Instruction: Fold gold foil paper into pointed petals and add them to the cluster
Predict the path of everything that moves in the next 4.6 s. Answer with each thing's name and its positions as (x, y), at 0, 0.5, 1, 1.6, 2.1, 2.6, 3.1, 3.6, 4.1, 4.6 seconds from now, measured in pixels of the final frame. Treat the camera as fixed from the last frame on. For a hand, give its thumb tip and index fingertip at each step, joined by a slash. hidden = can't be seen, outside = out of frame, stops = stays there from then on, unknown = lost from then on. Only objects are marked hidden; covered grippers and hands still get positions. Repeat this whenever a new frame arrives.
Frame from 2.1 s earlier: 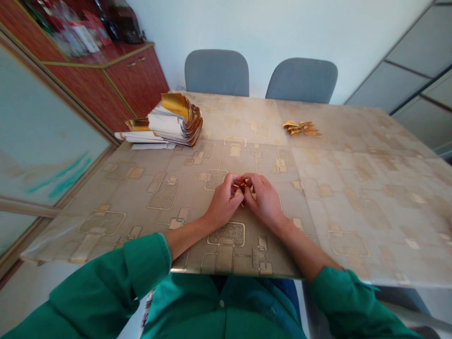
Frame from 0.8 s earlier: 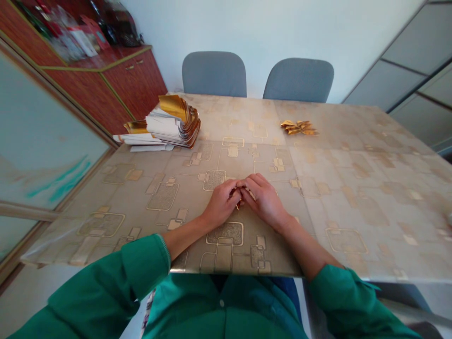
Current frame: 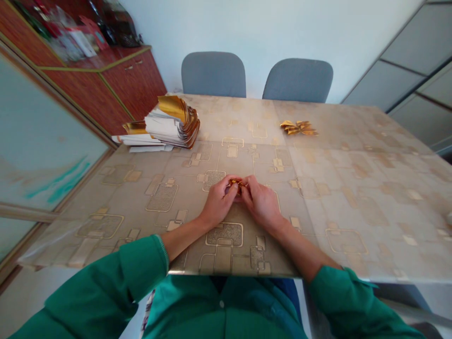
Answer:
left hand: (240, 185)/(243, 183) (237, 183)/(241, 182) (239, 183)/(241, 181) (239, 185)/(244, 180) (235, 186)/(241, 180) (235, 186)/(240, 177) (237, 186)/(245, 183) (237, 187)/(244, 182) (235, 187)/(243, 182) (239, 185)/(241, 173)
right hand: (243, 187)/(242, 189) (242, 189)/(241, 186) (245, 188)/(244, 183) (247, 187)/(245, 182) (248, 188)/(245, 185) (248, 188)/(246, 185) (246, 189)/(244, 187) (248, 187)/(245, 186) (247, 189)/(244, 188) (251, 183)/(248, 183)

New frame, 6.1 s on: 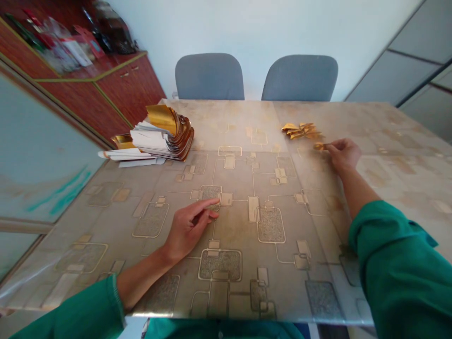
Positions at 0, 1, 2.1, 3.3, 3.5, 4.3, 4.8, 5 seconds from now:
folded gold foil petal: (320, 146) (317, 137) stops
gold foil sheet with white back: hidden hidden (123, 146) (225, 216) (219, 199) (243, 198) (250, 229) (245, 229)
left hand: (209, 211)/(218, 201) (209, 213)/(220, 207) (123, 148)/(110, 149) (196, 247)/(208, 241) (190, 216)/(198, 214) (219, 217)/(227, 201) (226, 237)/(244, 222) (227, 238)/(246, 231)
right hand: (327, 146)/(331, 147) (323, 141)/(329, 134) (274, 194)/(272, 192) (248, 214)/(244, 202) (255, 205)/(251, 195) (265, 199)/(262, 194) (251, 259)/(239, 256) (252, 248)/(243, 245)

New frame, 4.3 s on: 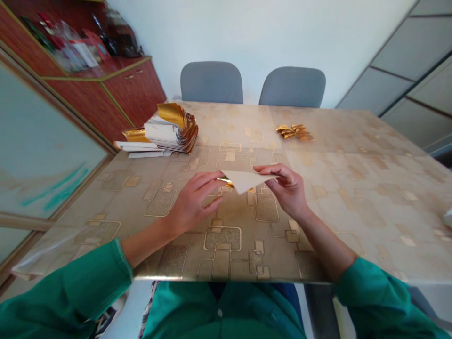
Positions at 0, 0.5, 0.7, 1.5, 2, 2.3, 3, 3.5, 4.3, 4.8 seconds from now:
gold foil sheet with white back: (244, 180) (249, 209) (245, 209) (237, 200) (238, 200) (238, 201) (237, 202) (237, 202) (232, 215) (229, 214)
left hand: (222, 197)/(230, 182) (227, 217)/(244, 203) (228, 217)/(245, 211) (225, 203)/(229, 182) (250, 244)/(251, 209) (250, 245)/(249, 208) (250, 248)/(250, 211) (250, 248)/(250, 210) (223, 206)/(223, 211) (212, 223)/(218, 221)
right hand: (262, 179)/(259, 176) (249, 232)/(239, 231) (250, 224)/(242, 223) (251, 197)/(258, 205) (252, 199)/(256, 202) (251, 195)/(254, 199) (250, 193)/(255, 198) (251, 193)/(255, 199) (244, 229)/(240, 213) (250, 217)/(242, 206)

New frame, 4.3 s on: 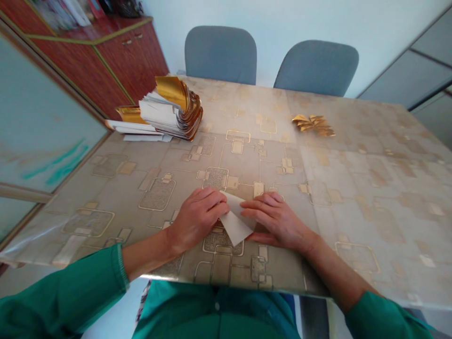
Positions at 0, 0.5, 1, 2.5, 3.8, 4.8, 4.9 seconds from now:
gold foil sheet with white back: (236, 217) (232, 214) (238, 215) (239, 212) (254, 203) stops
left hand: (226, 206)/(226, 211) (213, 224)/(220, 222) (217, 232)/(224, 231) (222, 226)/(227, 226) (257, 249)/(263, 209) (255, 254)/(268, 218) (256, 254)/(268, 218)
right hand: (248, 233)/(245, 215) (255, 220)/(247, 206) (261, 206)/(249, 205) (257, 210)/(247, 205) (267, 197)/(269, 201) (271, 192)/(272, 196) (273, 191)/(272, 194)

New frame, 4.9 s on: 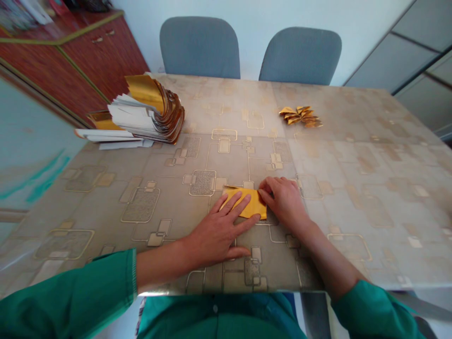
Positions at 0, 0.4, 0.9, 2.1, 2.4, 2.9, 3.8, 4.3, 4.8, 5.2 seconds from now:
gold foil sheet with white back: (245, 202) (246, 201) (246, 201) (245, 198) (244, 212) stops
left hand: (250, 255)/(260, 217) (250, 253)/(258, 215) (229, 240)/(246, 214) (232, 210)/(234, 208) (231, 225)/(234, 221) (236, 217)/(236, 208) (247, 242)/(250, 214) (250, 264)/(251, 216) (249, 263)/(251, 217) (249, 260)/(251, 219)
right hand: (264, 188)/(263, 191) (257, 231)/(252, 212) (259, 234)/(252, 216) (250, 217)/(246, 212) (264, 233)/(257, 224) (255, 214)/(254, 218) (251, 205)/(258, 212) (252, 203)/(259, 212) (252, 203)/(259, 211) (262, 208)/(259, 198)

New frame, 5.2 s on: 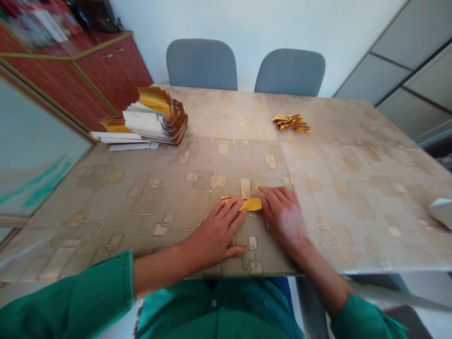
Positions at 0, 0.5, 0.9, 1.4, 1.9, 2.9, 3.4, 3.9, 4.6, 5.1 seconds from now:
gold foil sheet with white back: (242, 204) (242, 204) (238, 204) (241, 205) (241, 193) (241, 203) stops
left hand: (246, 251)/(247, 213) (241, 250)/(245, 210) (224, 244)/(228, 212) (224, 239)/(228, 212) (229, 207)/(238, 196) (231, 216)/(230, 213) (230, 210)/(227, 211) (229, 207)/(222, 210) (230, 207)/(220, 209) (236, 211)/(238, 203)
right hand: (257, 201)/(254, 193) (246, 234)/(247, 209) (248, 227)/(245, 208) (250, 236)/(249, 213) (251, 206)/(248, 194) (252, 215)/(250, 214) (252, 208)/(255, 213) (252, 204)/(256, 210) stops

